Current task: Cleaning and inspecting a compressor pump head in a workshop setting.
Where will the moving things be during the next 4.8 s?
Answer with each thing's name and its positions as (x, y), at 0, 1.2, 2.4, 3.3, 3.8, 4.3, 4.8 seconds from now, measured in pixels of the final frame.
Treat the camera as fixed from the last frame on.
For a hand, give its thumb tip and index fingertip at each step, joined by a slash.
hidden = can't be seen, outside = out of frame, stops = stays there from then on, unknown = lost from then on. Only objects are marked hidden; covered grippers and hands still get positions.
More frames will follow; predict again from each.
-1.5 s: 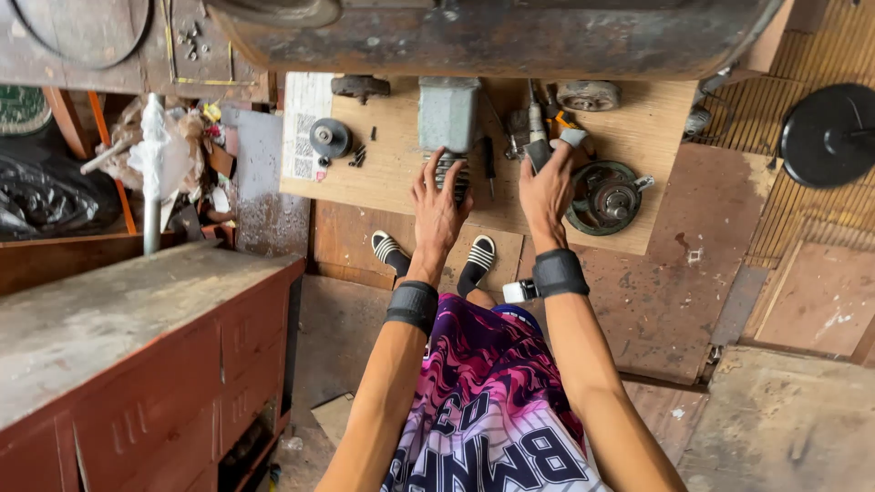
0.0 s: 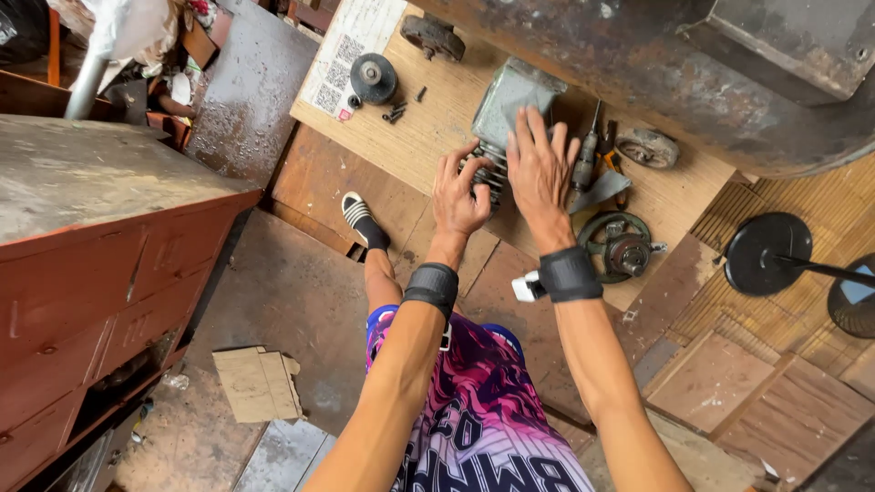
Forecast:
small dark gray sandpaper piece: (521, 112) (499, 127) (519, 86) (498, 136) (478, 94) (511, 84) (504, 86)
left hand: (478, 186)/(487, 165) (476, 179)/(482, 163) (480, 184)/(489, 161) (491, 138)/(491, 138) (472, 88)/(469, 79) (519, 94)/(487, 86) (518, 89)/(490, 88)
right hand: (511, 142)/(524, 114) (499, 153)/(503, 127) (504, 117)/(517, 97) (534, 179)/(546, 156) (495, 143)/(540, 136) (503, 156)/(518, 144) (506, 163)/(501, 156)

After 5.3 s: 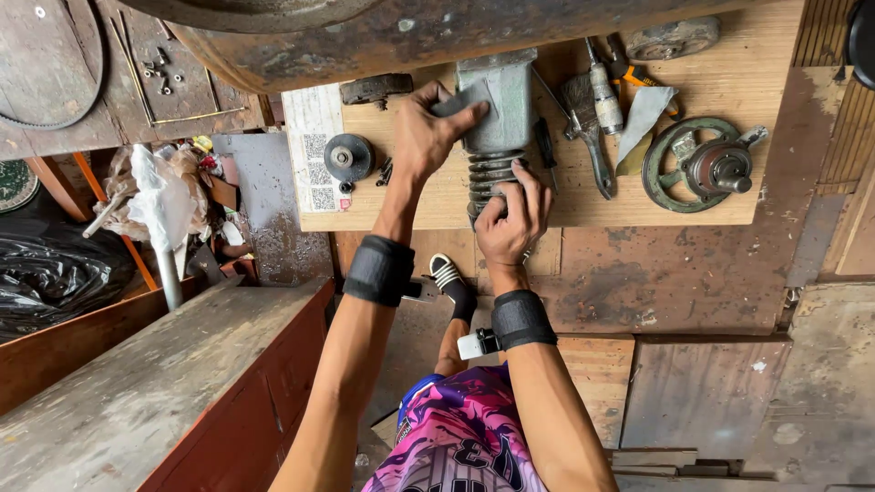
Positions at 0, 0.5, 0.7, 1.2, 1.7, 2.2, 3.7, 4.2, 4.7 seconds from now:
small dark gray sandpaper piece: (465, 101) (470, 109) (475, 133) (479, 130) (476, 115) (489, 92) (479, 121) (478, 102) (479, 117)
left hand: (481, 109)/(456, 118) (488, 109)/(458, 123) (488, 135)/(461, 142) (493, 135)/(472, 136) (493, 117)/(474, 121) (502, 98)/(483, 96) (499, 122)/(482, 124) (496, 106)/(470, 125) (496, 121)/(472, 137)

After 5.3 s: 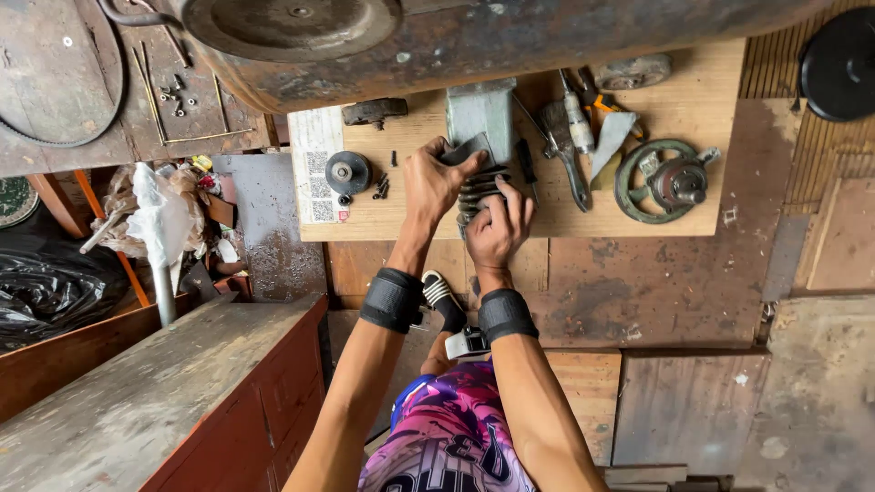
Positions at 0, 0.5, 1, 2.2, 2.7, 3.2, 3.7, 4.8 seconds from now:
small dark gray sandpaper piece: (468, 150) (463, 150) (467, 147) (458, 134) (487, 148) (487, 140) (481, 148) (435, 174)
left hand: (478, 149)/(456, 160) (474, 153)/(449, 168) (479, 146)/(459, 155) (471, 135)/(446, 152) (500, 151)/(466, 152) (498, 150)/(468, 151) (489, 152)/(453, 162) (432, 176)/(424, 194)

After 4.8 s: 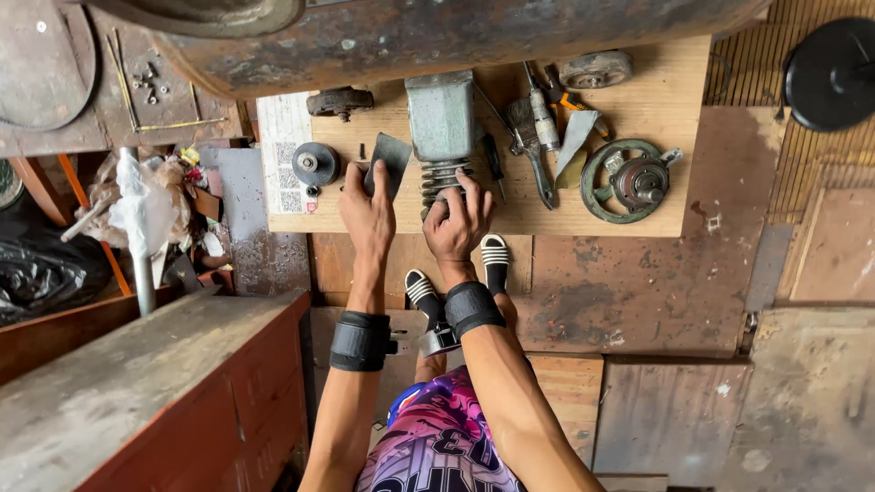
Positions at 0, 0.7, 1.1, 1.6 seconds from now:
small dark gray sandpaper piece: (390, 160) (484, 185) (480, 159) (466, 135)
left hand: (386, 161)/(379, 179) (484, 217)/(473, 201) (435, 180)/(415, 171) (450, 185)/(447, 172)
right hand: (444, 195)/(442, 198) (488, 183)/(494, 164) (476, 147)/(481, 129) (460, 125)/(475, 125)

